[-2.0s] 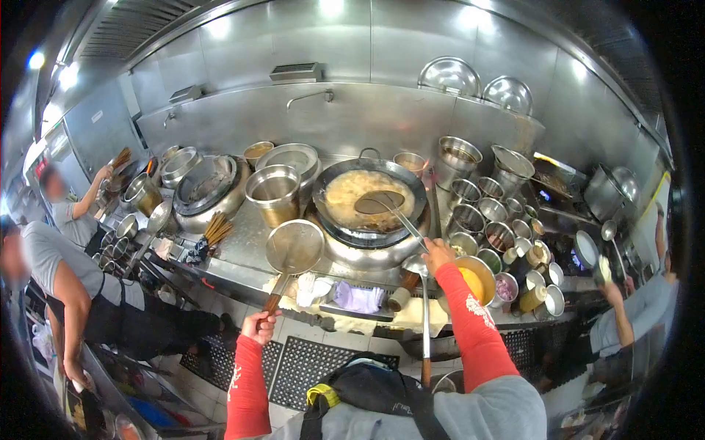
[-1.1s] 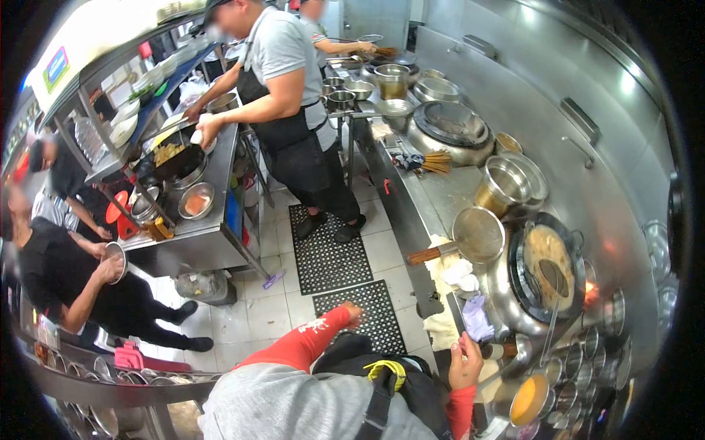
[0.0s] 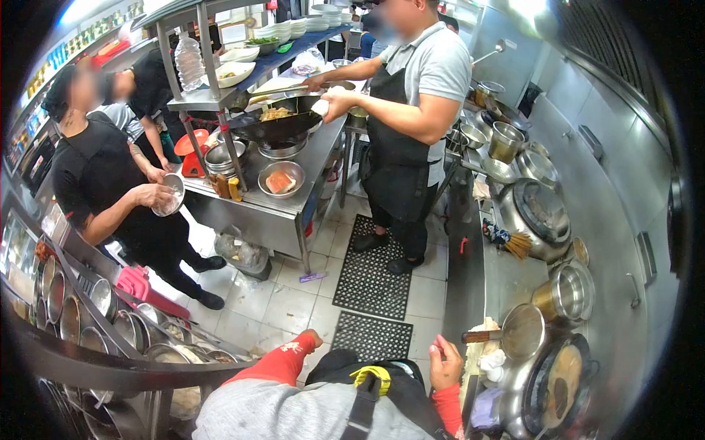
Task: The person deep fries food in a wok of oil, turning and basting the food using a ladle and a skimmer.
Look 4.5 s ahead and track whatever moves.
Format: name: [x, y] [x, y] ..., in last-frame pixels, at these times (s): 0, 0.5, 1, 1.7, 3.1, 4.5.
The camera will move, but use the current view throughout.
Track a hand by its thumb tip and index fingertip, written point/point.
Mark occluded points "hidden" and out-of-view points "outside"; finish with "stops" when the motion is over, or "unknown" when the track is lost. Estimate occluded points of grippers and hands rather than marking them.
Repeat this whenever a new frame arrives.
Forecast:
left hand: [317, 341]/[314, 347] [331, 348]/[328, 354] [328, 349]/[326, 355] [331, 346]/[329, 352] [333, 329]/[328, 335] [336, 344]/[332, 347]
right hand: [436, 349]/[440, 338] [444, 363]/[447, 354] [447, 363]/[450, 353] [450, 358]/[454, 348] [435, 361]/[439, 354] [405, 391]/[411, 385]

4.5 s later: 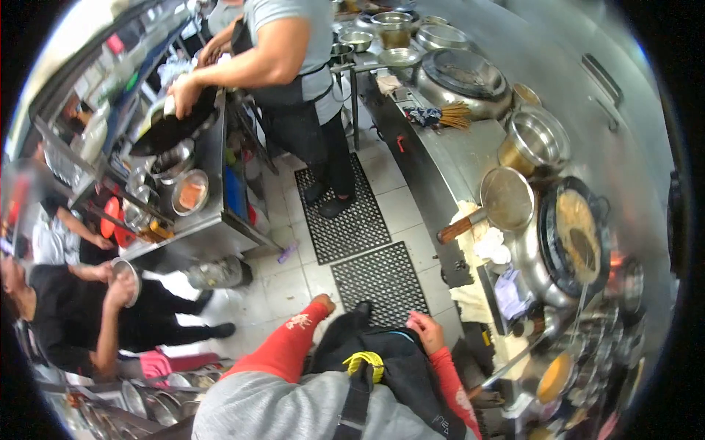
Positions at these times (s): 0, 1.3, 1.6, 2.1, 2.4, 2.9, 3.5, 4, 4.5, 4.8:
left hand: [329, 307]/[327, 312] [334, 290]/[330, 291] [301, 299]/[300, 304] [326, 284]/[322, 287] [327, 279]/[324, 284] [318, 280]/[314, 287] [310, 281]/[310, 288] [311, 293]/[306, 290] [348, 288]/[345, 282] [369, 303]/[367, 298]
right hand: [410, 324]/[413, 314] [437, 340]/[439, 337] [433, 326]/[434, 325] [433, 330]/[436, 329] [432, 341]/[435, 344] [428, 332]/[434, 332] [426, 332]/[429, 332] [426, 338]/[429, 339] [419, 386]/[419, 387] [429, 382]/[428, 383]

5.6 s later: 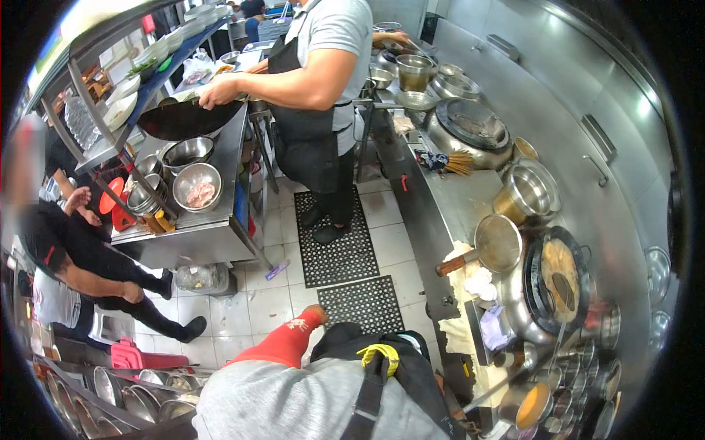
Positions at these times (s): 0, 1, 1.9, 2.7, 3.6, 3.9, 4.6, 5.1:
left hand: [327, 318]/[321, 321] [318, 310]/[314, 315] [303, 315]/[301, 320] [273, 294]/[272, 298] [280, 297]/[277, 301] [282, 298]/[279, 302] [287, 301]/[282, 300] [295, 334]/[293, 331]
right hand: [420, 373]/[420, 376] [417, 362]/[420, 363] [411, 349]/[412, 351] [364, 245]/[366, 249] [357, 227]/[359, 232] [355, 225]/[358, 229] [383, 281]/[383, 280] [402, 363]/[403, 362]

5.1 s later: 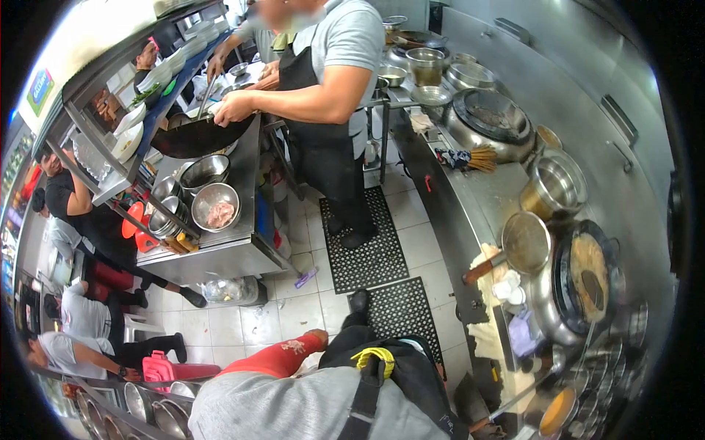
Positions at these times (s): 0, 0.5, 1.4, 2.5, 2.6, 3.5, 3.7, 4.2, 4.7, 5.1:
long steel ladle with wooden grip: [524, 396] [524, 396] [524, 396] [524, 396] [525, 396] [523, 382] [533, 365] [601, 281] [592, 284] [603, 302]
left hand: [323, 345]/[321, 343] [349, 341]/[346, 335] [332, 339]/[329, 336] [375, 329]/[373, 325] [375, 331]/[372, 329] [390, 335]/[387, 332] [394, 339]/[388, 334] [376, 328]/[369, 327] [362, 334]/[357, 339] [379, 327]/[376, 330]
right hand: [431, 370]/[432, 368] [433, 392]/[434, 391] [426, 392]/[427, 394] [454, 415]/[454, 413] [493, 423]/[495, 419] [480, 428]/[490, 426] [485, 422]/[496, 416] [597, 329]/[606, 311] [592, 335]/[600, 315] [594, 352]/[605, 337]

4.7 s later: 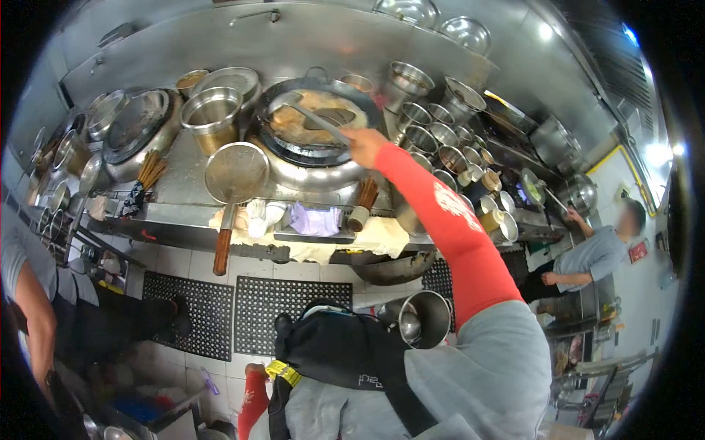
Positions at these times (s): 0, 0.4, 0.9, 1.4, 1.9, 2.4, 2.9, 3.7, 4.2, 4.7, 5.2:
long steel ladle with wooden grip: [316, 121] [343, 116] [340, 93] [308, 93] [319, 121] [320, 122] [330, 121] [351, 121] [423, 173] [396, 219] [387, 227]
left hand: [262, 367]/[266, 372] [258, 350]/[261, 354] [250, 366]/[253, 369] [252, 367]/[255, 370] [262, 372]/[263, 375] [257, 368]/[259, 371] [256, 354]/[257, 357] [255, 356]/[254, 358] [262, 368]/[257, 365] [273, 336]/[271, 339] [277, 372]/[275, 377]
right hand: [356, 151]/[342, 133] [378, 155]/[371, 135] [344, 120]/[347, 108] [333, 121]/[332, 110] [348, 157]/[346, 137] [346, 156]/[346, 139] [360, 159]/[358, 142] [383, 165]/[381, 145] [431, 230]/[435, 213] [388, 262]/[394, 246] [382, 280]/[389, 261]

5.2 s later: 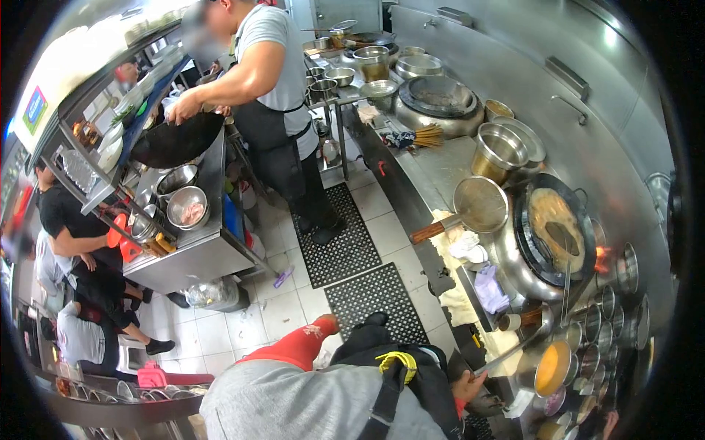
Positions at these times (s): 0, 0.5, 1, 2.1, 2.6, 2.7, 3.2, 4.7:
left hand: [340, 328]/[333, 328] [354, 321]/[350, 323] [352, 323]/[345, 325] [349, 316]/[341, 318] [346, 318]/[339, 319] [348, 317]/[342, 319] [352, 326]/[348, 325] [403, 277]/[415, 284]
right hand: [469, 374]/[488, 370] [481, 361]/[500, 354] [475, 361]/[492, 351] [471, 357]/[484, 348] [466, 353]/[480, 344] [465, 352]/[479, 343] [460, 347]/[472, 335] [449, 333]/[454, 322]

